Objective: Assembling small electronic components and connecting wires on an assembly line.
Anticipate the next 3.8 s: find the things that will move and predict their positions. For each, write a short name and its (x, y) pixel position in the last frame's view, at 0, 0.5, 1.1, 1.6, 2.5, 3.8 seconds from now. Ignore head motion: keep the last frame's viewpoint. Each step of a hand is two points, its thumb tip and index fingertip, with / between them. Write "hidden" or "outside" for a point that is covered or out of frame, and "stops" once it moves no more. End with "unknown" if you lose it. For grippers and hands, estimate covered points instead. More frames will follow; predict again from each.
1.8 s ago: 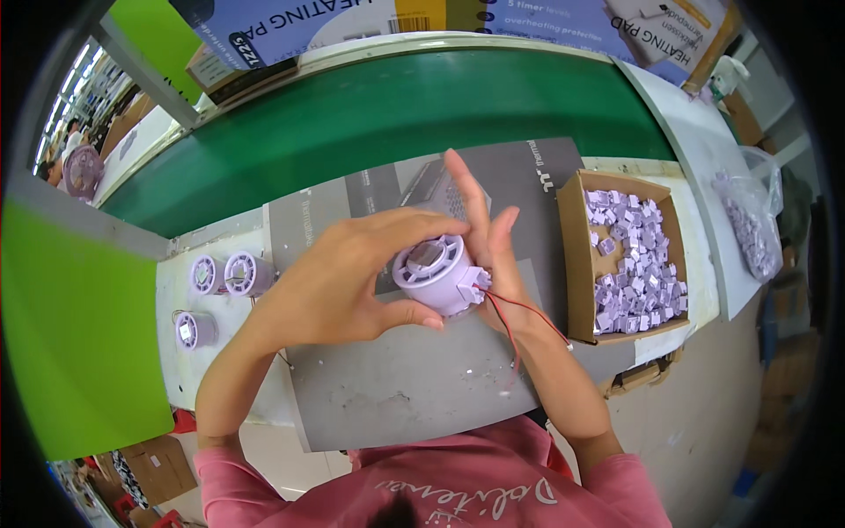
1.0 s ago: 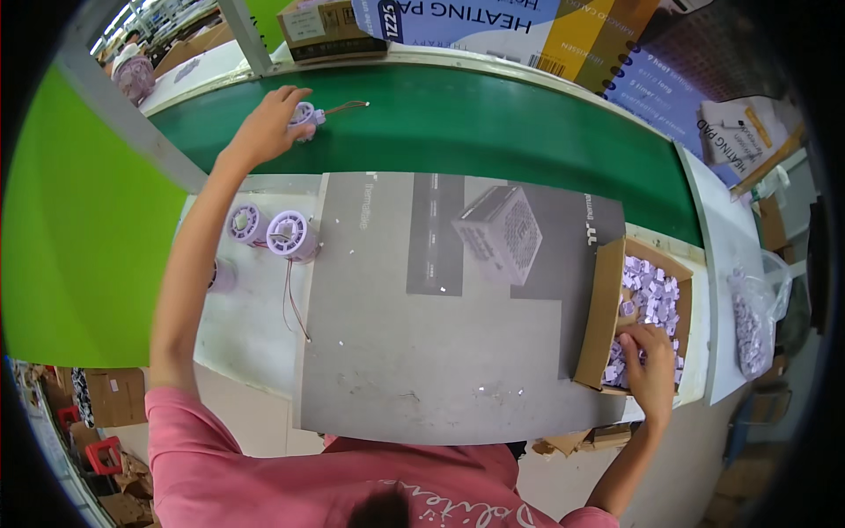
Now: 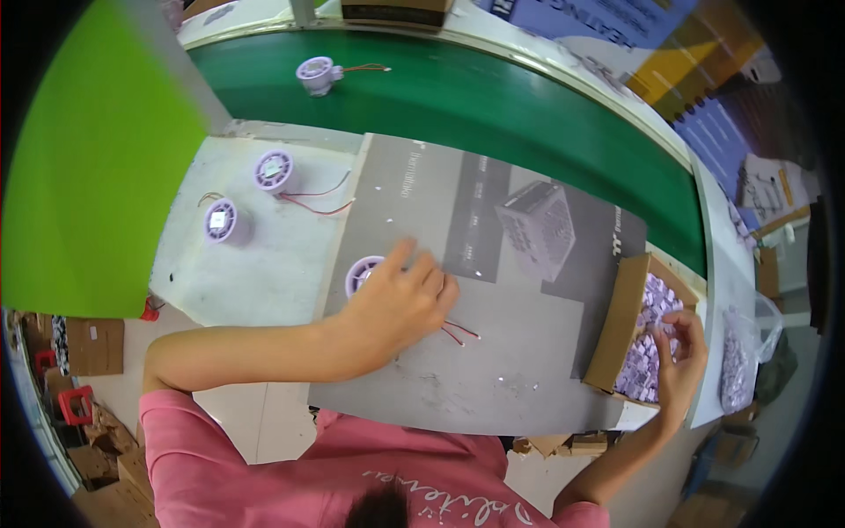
purple round fan housing with wires: (368, 280) (412, 288) (412, 288) (412, 288) (412, 288) (419, 296)
small purple plastic connector: (667, 326) (540, 247) (529, 245) (520, 253) (512, 271) (450, 289)
left hand: (399, 302)/(431, 286) (488, 281)/(486, 281) (484, 248)/(492, 251) (502, 251)/(494, 272) (501, 270)/(486, 283) (382, 331)/(409, 276)
right hand: (654, 333)/(665, 321) (534, 265)/(538, 226) (525, 262)/(534, 223) (516, 266)/(526, 230) (502, 283)/(510, 251) (456, 303)/(456, 275)

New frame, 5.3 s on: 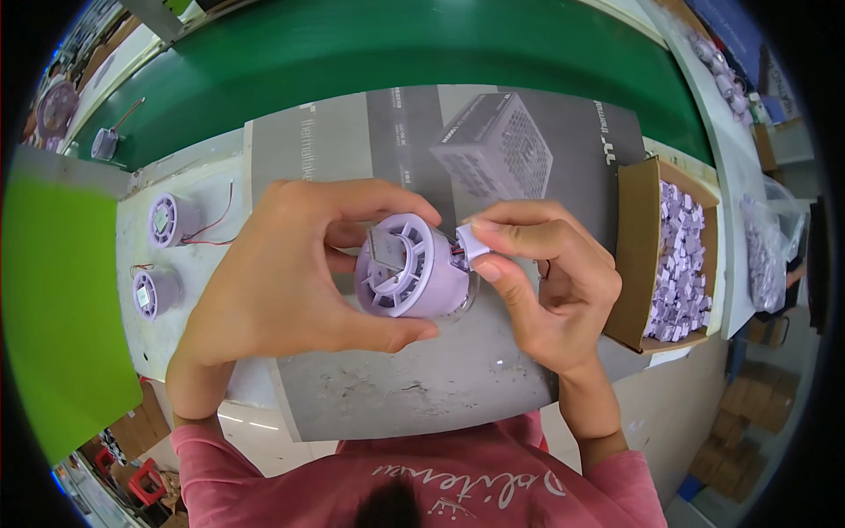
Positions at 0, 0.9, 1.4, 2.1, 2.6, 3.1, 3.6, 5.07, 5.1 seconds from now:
purple round fan housing with wires: (411, 268) (482, 252) (494, 247) (510, 285) (523, 298) (542, 349) (644, 378) (255, 52) (247, 53)
small purple plastic connector: (471, 242) (560, 227) (570, 219) (598, 272) (606, 291) (725, 395) (720, 387) (276, 42) (267, 44)
left hand: (420, 338)/(427, 227) (452, 328)/(435, 191) (459, 320)/(447, 197) (476, 351)/(489, 194) (469, 348)/(496, 217) (456, 347)/(456, 230) (531, 369)/(583, 280) (265, 70)/(251, 30) (257, 74)/(243, 37)
right hand: (472, 260)/(482, 234) (509, 256)/(519, 232) (506, 251)/(521, 231) (502, 297)/(548, 267) (504, 298)/(520, 292) (528, 323)/(562, 298) (599, 340)/(641, 305) (676, 270)/(680, 249) (677, 268)/(681, 248)

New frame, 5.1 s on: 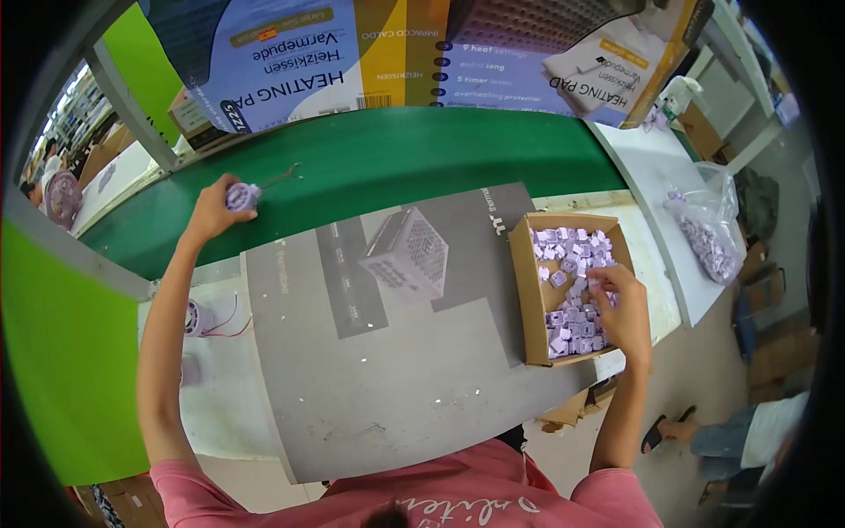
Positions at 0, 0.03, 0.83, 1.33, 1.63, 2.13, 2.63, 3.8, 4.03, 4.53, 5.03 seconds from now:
purple round fan housing with wires: (242, 198) (236, 198) (191, 210) stops
purple round fan housing with wires: (197, 318) (197, 318) (197, 318) (197, 318) (197, 318) (217, 322) (243, 326) (277, 364) stops
small purple plastic connector: (255, 191) (249, 191) (202, 199) stops
small purple plastic connector: hidden hidden (361, 320) (363, 322) (372, 321) (394, 292) (379, 298) (409, 256) (404, 254) (397, 263) (386, 275)
left hand: (250, 210)/(236, 177) (244, 213)/(230, 181) (349, 347)/(346, 322) (349, 339)/(341, 331) (359, 342)/(352, 331) (237, 329)/(242, 284) (263, 346)/(258, 320) (395, 287)/(395, 296) (394, 284)/(393, 290) (377, 282)/(384, 279) (375, 298)/(380, 296)
right hand: (596, 293)/(592, 275) (595, 291)/(591, 274) (372, 326)/(343, 303) (376, 325)/(359, 302) (387, 328)/(369, 306) (391, 312)/(382, 275) (384, 315)/(368, 272) (407, 271)/(408, 241) (403, 267)/(403, 237) (397, 275)/(398, 240) (389, 288)/(381, 257)

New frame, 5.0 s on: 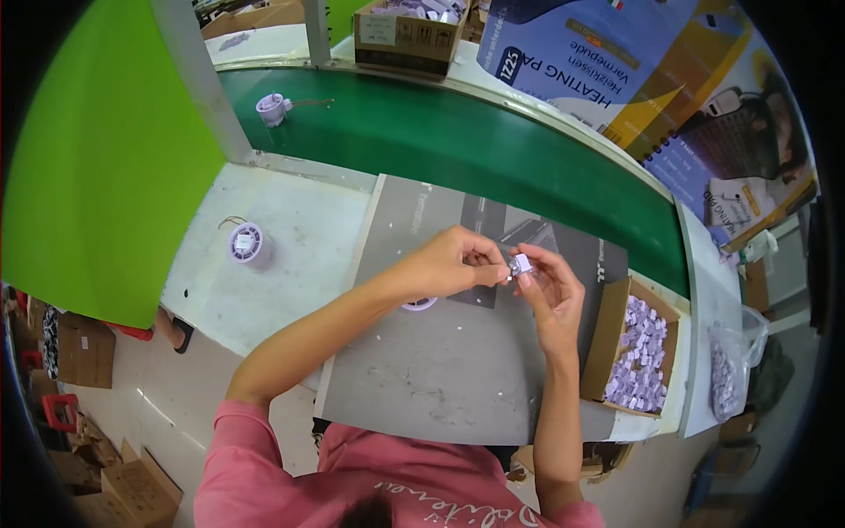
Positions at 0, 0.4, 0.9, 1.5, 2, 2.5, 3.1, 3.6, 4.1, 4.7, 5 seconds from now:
purple round fan housing with wires: (419, 297) (419, 297) (419, 297) (419, 297) (423, 307) (430, 320) (400, 396) (414, 414) (417, 424) (322, 403) (294, 194)
small purple plastic connector: (522, 264) (515, 265) (499, 272) (476, 289) (449, 302) (456, 351) hidden hidden hidden hidden hidden
left hand: (504, 278)/(503, 280) (501, 279)/(499, 277) (501, 275)/(493, 276) (485, 293)/(501, 256) (437, 297)/(448, 273) (461, 320)/(458, 258) (505, 350)/(499, 270) (530, 351)/(514, 270) (513, 330)/(506, 266) (456, 297)/(450, 236) (379, 188)/(370, 150)
right hand: (520, 276)/(524, 248) (514, 281)/(517, 254) (507, 290)/(511, 263) (501, 299)/(502, 273) (478, 314)/(474, 284) (511, 292)/(512, 263) (519, 308)/(525, 284) (533, 301)/(537, 278) (541, 305)/(546, 288) (529, 316)/(537, 284) (567, 337)/(573, 310)

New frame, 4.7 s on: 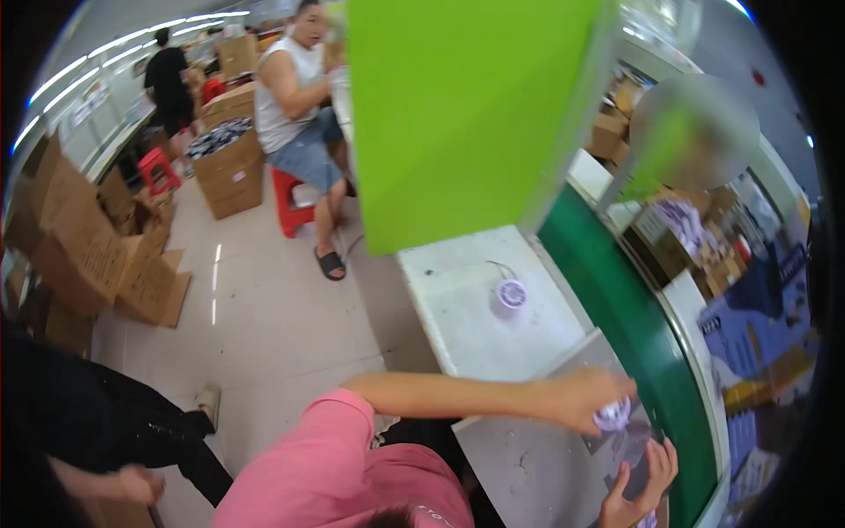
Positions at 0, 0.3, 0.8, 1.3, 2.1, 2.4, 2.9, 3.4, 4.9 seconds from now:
purple round fan housing with wires: (611, 413) (622, 323) (611, 279) (573, 267) (573, 267) (573, 267) (573, 267) (573, 267) hidden
purple round fan housing with wires: (510, 296) (510, 296) (517, 298) (524, 300) hidden hidden hidden (567, 422) (567, 422)
small purple plastic connector: hidden hidden hidden hidden hidden (542, 488) (549, 480) hidden (619, 449)
left hand: (598, 431)/(626, 396) (592, 338)/(606, 311) (593, 287)/(596, 257) (512, 328)/(528, 284) (547, 406)/(584, 364) (550, 428)/(567, 413) (571, 430)/(574, 429) (600, 434)/(593, 441) (619, 442)/(610, 441)
right hand: (635, 460)/(654, 443) (622, 498)/(640, 481) outside outside (591, 510)/(596, 494) (540, 489)/(539, 477) (549, 482)/(548, 470) (636, 449)/(648, 440) (620, 446)/(621, 444)

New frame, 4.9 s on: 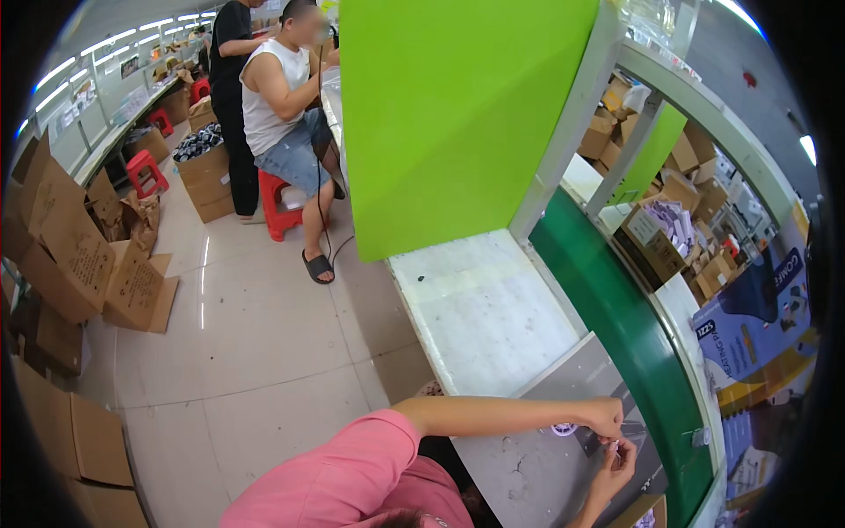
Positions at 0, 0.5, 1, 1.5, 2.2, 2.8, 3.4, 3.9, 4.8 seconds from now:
right hand: (614, 443)/(615, 441) (613, 444)/(613, 444) (621, 446)/(632, 437) (613, 445)/(626, 436) (617, 448)/(629, 440) (622, 443)/(632, 433) (614, 443)/(611, 444) (620, 443)/(621, 442) (623, 452)/(631, 442)

